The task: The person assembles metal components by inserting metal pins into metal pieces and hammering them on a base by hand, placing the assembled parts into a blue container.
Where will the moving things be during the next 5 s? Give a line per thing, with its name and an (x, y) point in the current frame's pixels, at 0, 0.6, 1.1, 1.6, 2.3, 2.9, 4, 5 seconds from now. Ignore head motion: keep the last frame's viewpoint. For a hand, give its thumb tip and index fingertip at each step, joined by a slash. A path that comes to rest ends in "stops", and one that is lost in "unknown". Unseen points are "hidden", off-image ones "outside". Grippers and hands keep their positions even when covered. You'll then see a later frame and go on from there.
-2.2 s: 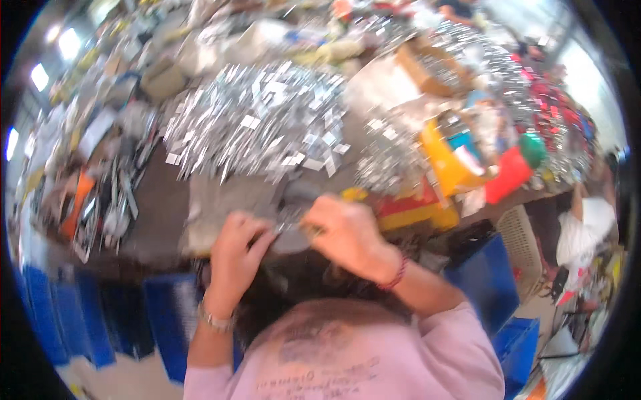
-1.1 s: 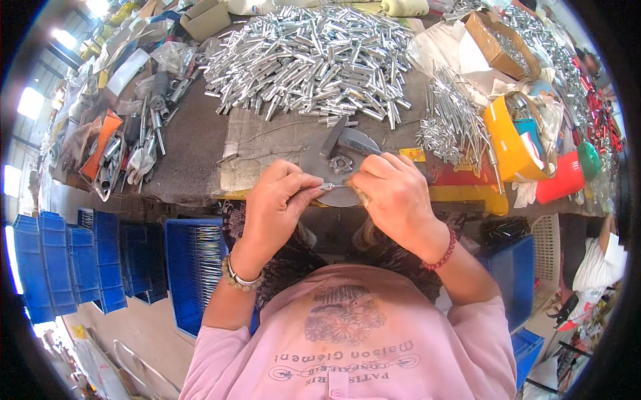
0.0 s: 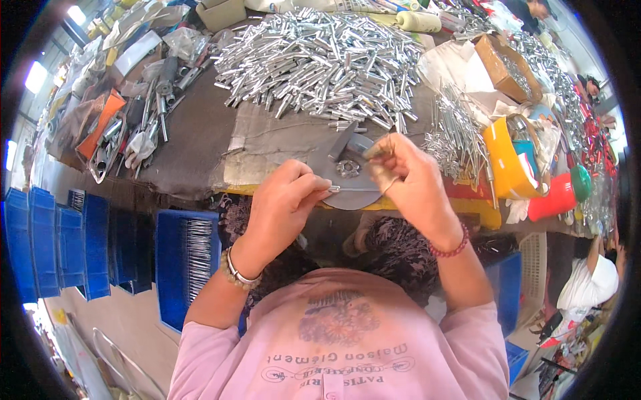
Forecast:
right hand: (375, 167)/(373, 155) (347, 187)/(342, 172) (348, 189)/(342, 177) (361, 195)/(355, 183) (355, 208)/(357, 199) (363, 207)/(363, 200) (357, 189)/(357, 177) (394, 170)/(389, 151)

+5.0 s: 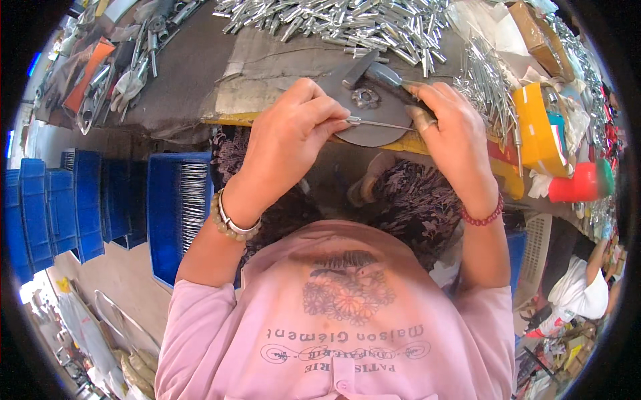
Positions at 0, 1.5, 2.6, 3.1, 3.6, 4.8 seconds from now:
dark-handled hammer: (394, 84) (408, 94) (414, 100) (385, 124) (418, 96) (418, 96)
short silver metal tube: (352, 121) (346, 121) (348, 123) (344, 125) (348, 126) (182, 177)
thin metal pin: (386, 125) (386, 122) (385, 127) (379, 135) (373, 143) hidden
left hand: (341, 125)/(341, 117) (335, 126)/(348, 108) (333, 130)/(336, 116) (339, 128)/(343, 112) (337, 129)/(341, 115) (188, 184)/(176, 177)
right hand: (418, 111)/(414, 88) (424, 120)/(416, 88) (437, 132)/(434, 92) (420, 169)/(402, 129) (396, 166)/(402, 157) (403, 125)/(401, 107)

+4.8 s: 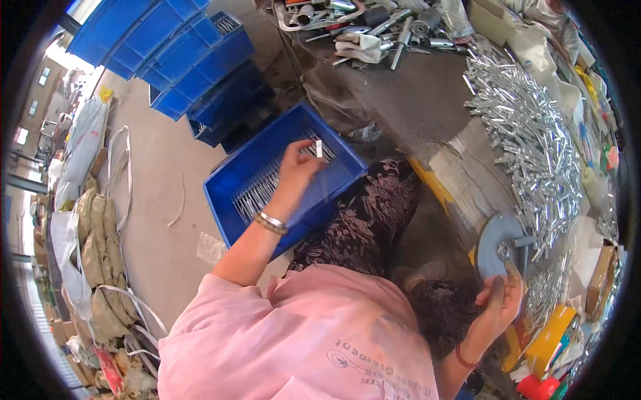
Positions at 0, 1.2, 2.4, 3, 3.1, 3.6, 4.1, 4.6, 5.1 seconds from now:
short silver metal tube: hidden hidden (487, 234) (482, 242) (481, 243) stops
thin metal pin: hidden hidden hidden (496, 266) (489, 261) (489, 257) (488, 256) (485, 254) (489, 265)
left hand: (321, 161)/(312, 143) (441, 126)/(445, 117) (477, 232)/(491, 231) (477, 241)/(484, 235) (476, 243)/(483, 234) (472, 242)/(480, 233) stops
right hand: (500, 277)/(506, 264) (483, 278)/(485, 269) (531, 323)/(547, 317) (498, 287)/(502, 281) (493, 281)/(495, 277) (493, 281)/(496, 274) (492, 278)/(495, 273) (487, 275)/(489, 273) (527, 288)/(530, 283)

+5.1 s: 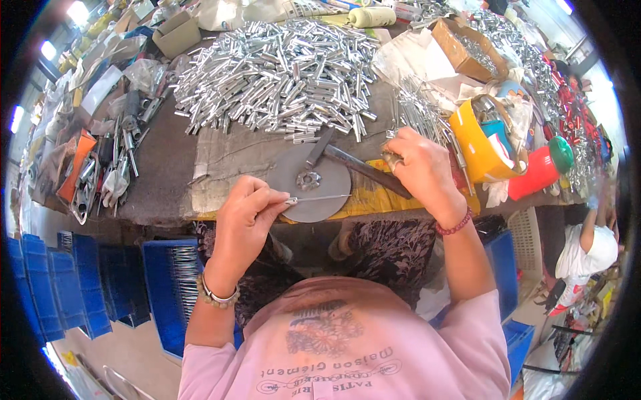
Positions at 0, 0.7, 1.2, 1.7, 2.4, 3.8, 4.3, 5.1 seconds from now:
dark-handled hammer: (357, 165) (357, 165) (357, 165) (357, 165) (340, 185) (354, 177) stops
short silver metal tube: (289, 201) (289, 197) (294, 200) (295, 199) (296, 197) (296, 206) (214, 219) hidden
thin metal pin: (324, 198) hidden hidden hidden (317, 196) (312, 236) (242, 250) hidden
left hand: (281, 207)/(282, 197) (285, 203)/(284, 195) (287, 204)/(284, 197) (269, 210)/(273, 201) (285, 200)/(282, 193) (288, 223)/(275, 193) (220, 233)/(203, 214) (189, 272)/(179, 272)
right hand: (394, 156)/(391, 151) (299, 189)/(280, 175) (305, 191)/(282, 170) (290, 213)/(273, 197) (353, 199)/(342, 176) (320, 258)/(314, 251) (347, 206)/(344, 190) (360, 203)/(353, 192)

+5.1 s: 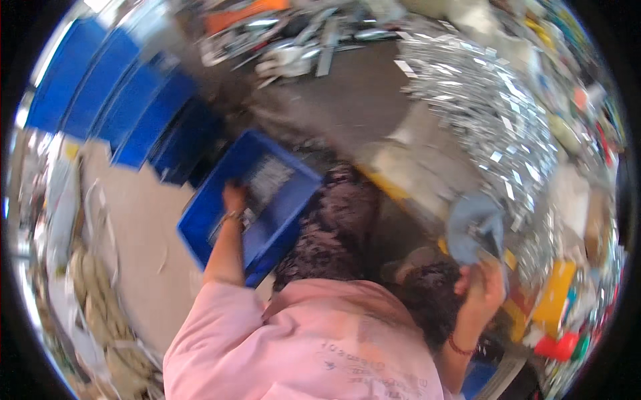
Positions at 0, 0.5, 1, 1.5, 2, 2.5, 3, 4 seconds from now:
short silver metal tube: hidden hidden hidden hidden (459, 169) (442, 153) (446, 217) (447, 225)
small bunch of silver metal tubes: hidden hidden (477, 188) (440, 169) (436, 166) (431, 163) stops
left hand: (249, 187)/(239, 180) (384, 132)/(388, 127) (472, 184)/(480, 189) (431, 168)/(444, 166) (458, 174)/(459, 165) (439, 160)/(439, 155) (444, 224)/(453, 215) (443, 231)/(447, 221)
right hand: (474, 268)/(475, 255) (448, 263)/(451, 252) (444, 266)/(449, 260) (440, 266)/(445, 262) (442, 267)/(446, 263) (453, 282)/(460, 274) (538, 255)/(546, 249) (478, 252)/(490, 244)

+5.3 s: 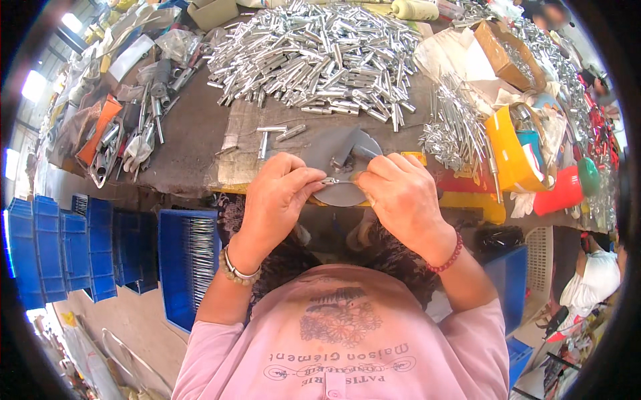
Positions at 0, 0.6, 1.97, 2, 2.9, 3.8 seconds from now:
dark-handled hammer: (363, 153) (363, 153) (363, 153) (363, 153) (376, 159) (375, 157)
thin metal pin: (347, 182) (359, 182) hidden hidden (360, 180) (350, 193)
right hand: (369, 189)/(366, 187) (441, 153)/(438, 149) (344, 179)/(322, 154) (343, 180)/(320, 155) (395, 177)/(383, 154) (370, 208)/(364, 195)

